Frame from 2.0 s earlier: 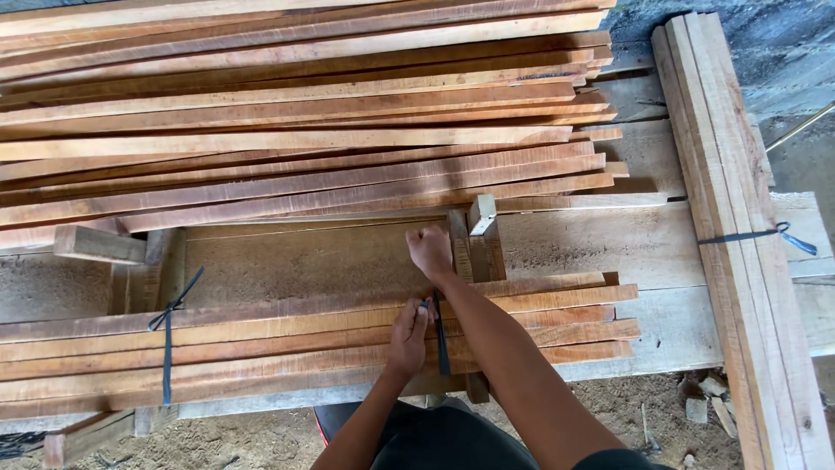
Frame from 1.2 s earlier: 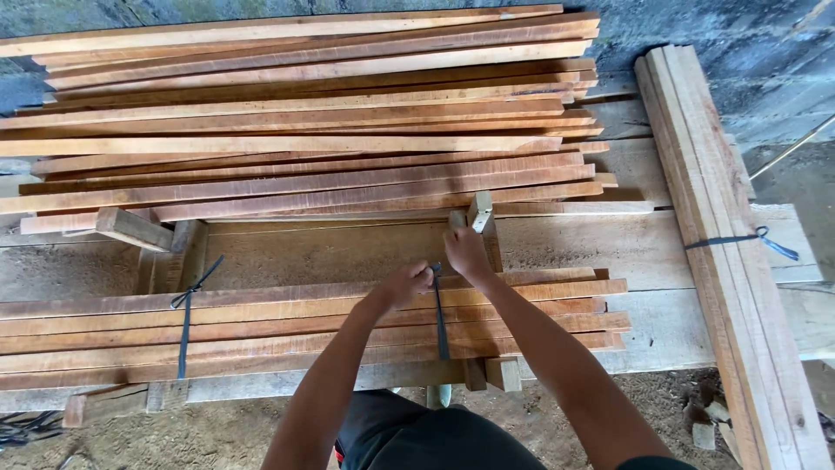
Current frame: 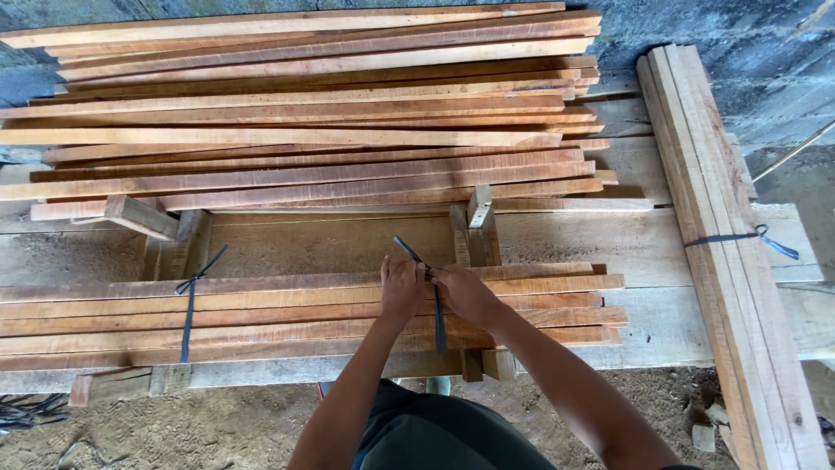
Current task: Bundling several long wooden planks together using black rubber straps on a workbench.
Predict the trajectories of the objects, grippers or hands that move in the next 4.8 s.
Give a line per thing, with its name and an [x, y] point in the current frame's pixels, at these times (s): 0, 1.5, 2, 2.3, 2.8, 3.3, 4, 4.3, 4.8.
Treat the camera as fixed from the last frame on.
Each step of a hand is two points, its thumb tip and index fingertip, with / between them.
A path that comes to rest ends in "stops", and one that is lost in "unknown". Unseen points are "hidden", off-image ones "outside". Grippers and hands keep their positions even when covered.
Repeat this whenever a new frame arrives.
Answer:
left hand: [421, 262]/[417, 279] [437, 273]/[432, 269] [437, 263]/[433, 271] [440, 261]/[432, 272] [434, 274]/[424, 263] [430, 273]/[418, 255] [432, 275]/[419, 267] stops
right hand: [437, 281]/[432, 274] [418, 240]/[421, 261] [441, 260]/[439, 251] [440, 269]/[435, 257] [441, 268]/[436, 266] [437, 273]/[433, 269] [436, 273]/[438, 274] [436, 272]/[439, 273] [437, 264]/[440, 269]

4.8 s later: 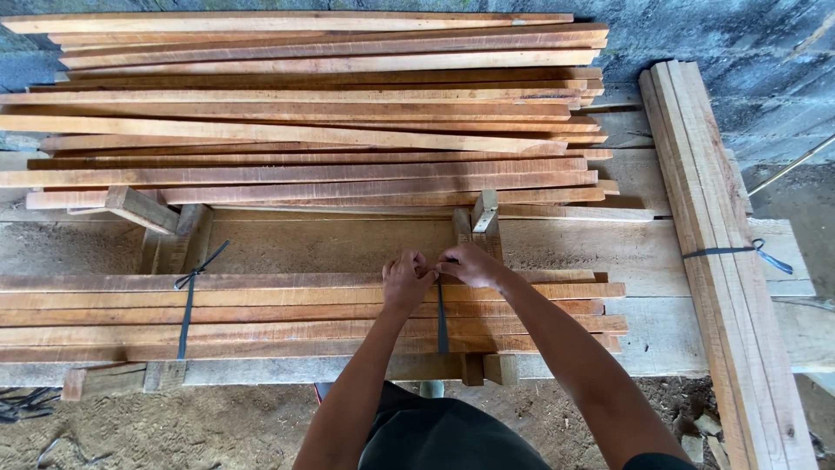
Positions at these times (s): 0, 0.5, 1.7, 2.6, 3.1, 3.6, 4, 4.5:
black rubber strap: [441, 308] [442, 304] [439, 325] [439, 316] [438, 320] [439, 317] [448, 318] [461, 333]
left hand: [432, 273]/[420, 267] [438, 272]/[433, 265] [436, 280]/[428, 286] [435, 275]/[431, 283] [435, 283]/[433, 287] [433, 284]/[432, 288] [421, 283]/[416, 267] [379, 300]/[371, 268]
right hand: [440, 267]/[443, 273] [438, 264]/[441, 267] [443, 259]/[446, 260] [434, 229]/[434, 242] [419, 243]/[426, 252] [430, 231]/[432, 246] [432, 247]/[445, 243] [440, 257]/[444, 252]

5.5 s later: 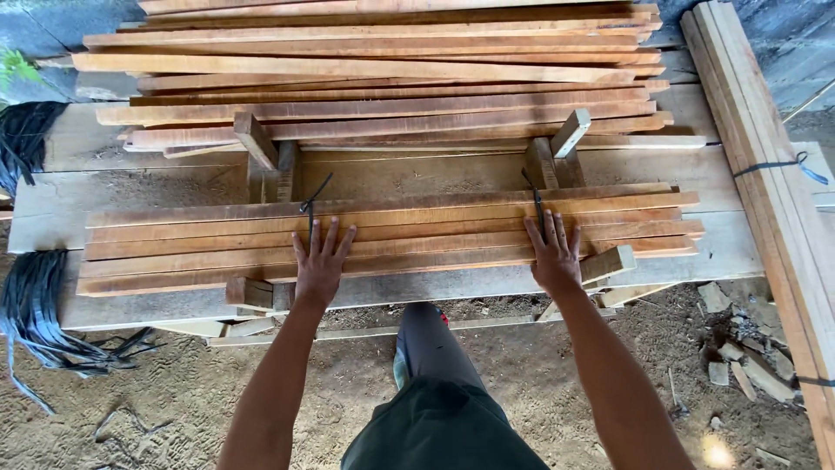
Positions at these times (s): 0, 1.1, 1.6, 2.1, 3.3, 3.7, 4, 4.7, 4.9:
strapped bundle of reddish wooden planks: [398, 238] [412, 173] [410, 176] [412, 176] [412, 173] [414, 172] [411, 176] [429, 175] [429, 173]
black rubber strap: [538, 206] [552, 179] [545, 179] hidden [565, 159] [566, 159] [557, 162] stops
left hand: [336, 267]/[353, 227] [323, 172]/[329, 144] [335, 193]/[329, 152] [352, 191]/[340, 155] [381, 191]/[383, 154] [389, 181]/[388, 149] [475, 186]/[474, 152] stops
right hand: [534, 264]/[527, 217] [569, 178]/[553, 128] [543, 187]/[550, 135] [522, 183]/[542, 145] [487, 183]/[490, 147] [493, 174]/[494, 144] [495, 178]/[493, 147] [657, 174]/[662, 148] [653, 173]/[660, 144]

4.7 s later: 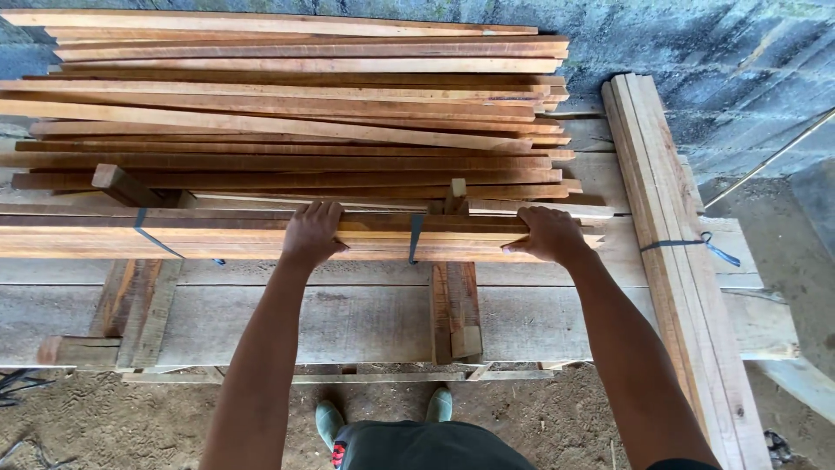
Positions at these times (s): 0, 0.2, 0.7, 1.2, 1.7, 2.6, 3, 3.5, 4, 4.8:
strapped bundle of reddish wooden planks: [261, 236] [263, 234] [263, 235] [259, 235] [269, 232] [268, 234] [263, 233] [259, 241] [238, 246] [214, 240]
black rubber strap: [415, 232] [413, 230] [414, 233] [415, 232] [426, 217] [416, 222] [412, 225] [390, 236] [337, 238] [287, 239]
left hand: [338, 251]/[336, 215] [337, 247]/[333, 215] [339, 249]/[332, 214] [339, 248]/[334, 214] [347, 244]/[345, 206] [219, 247]/[202, 209] [218, 247]/[202, 208] [184, 252]/[172, 213] [55, 258]/[36, 214] [2, 252]/outside
right hand: [508, 252]/[520, 224] [508, 249]/[519, 220] [521, 249]/[519, 216] [478, 243]/[497, 218] [360, 248]/[377, 210] [346, 249]/[364, 216] [341, 250]/[361, 217] [265, 255]/[286, 221] [190, 255]/[201, 220] [180, 254]/[198, 226]

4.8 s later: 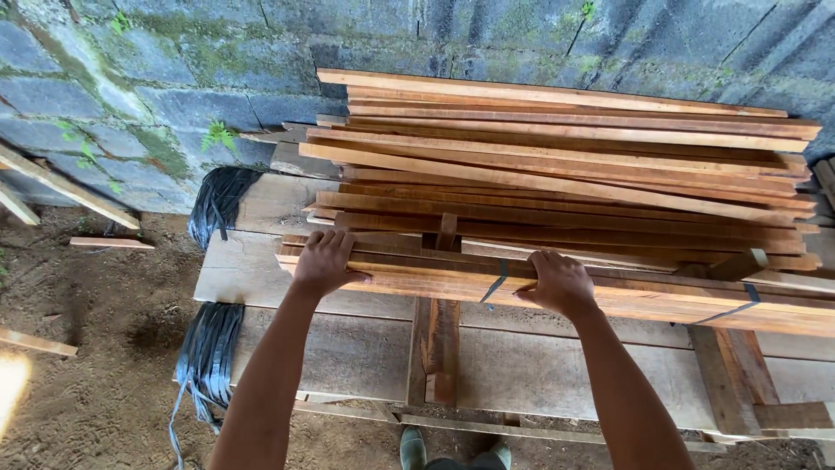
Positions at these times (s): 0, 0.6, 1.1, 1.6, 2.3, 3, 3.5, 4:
strapped bundle of reddish wooden planks: [594, 289] [588, 293] [576, 296] [572, 291] [570, 284] [575, 281] [591, 289] [608, 294]
black rubber strap: [749, 300] [733, 298] [725, 300] [716, 292] [712, 281] [726, 283] [764, 296] [784, 305]
left hand: [362, 282]/[351, 243] [361, 282]/[343, 242] [289, 241]/[283, 233] [257, 234]/[280, 241] [258, 256]/[281, 251] [261, 238]/[263, 233] [387, 250]/[375, 239] [524, 302]/[514, 258]
right hand: [521, 295]/[535, 270] [504, 294]/[525, 267] [409, 289]/[424, 253] [386, 284]/[406, 245] [379, 272]/[407, 244] [380, 271]/[401, 241] [459, 288]/[468, 254] [618, 306]/[628, 273]

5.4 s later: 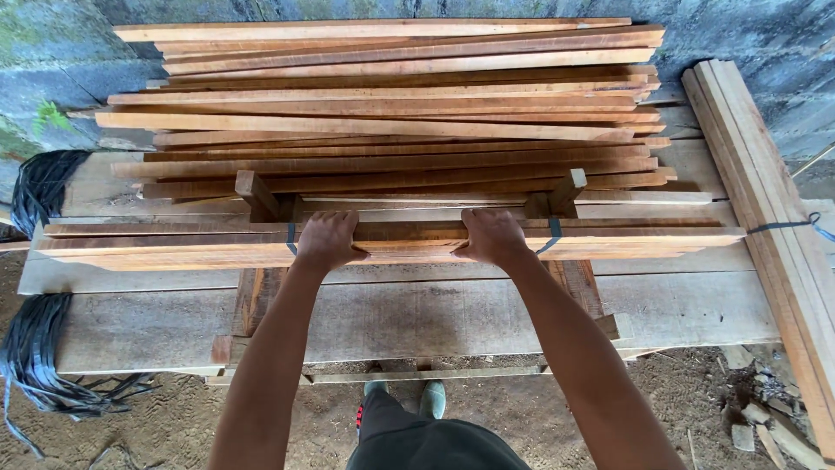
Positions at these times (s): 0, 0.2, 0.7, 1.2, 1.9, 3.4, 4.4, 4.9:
strapped bundle of reddish wooden planks: [398, 244] [396, 260] [398, 264] [400, 254] [393, 249] [400, 266] [401, 232] [403, 233]
black rubber strap: [555, 235] [557, 247] [553, 243] [530, 245] [527, 234] [535, 241] [556, 221] [569, 207]
left hand: [363, 258]/[349, 228] [362, 274]/[349, 247] [363, 277]/[354, 239] [372, 265]/[361, 235] [380, 291]/[368, 239] [322, 286]/[346, 261] [382, 249]/[383, 210] [354, 249]/[347, 214]
right hand: [458, 256]/[471, 226] [460, 272]/[472, 242] [457, 268]/[467, 230] [454, 258]/[467, 225] [478, 262]/[488, 230] [535, 281]/[520, 257] [456, 244]/[452, 205] [494, 243]/[509, 209]

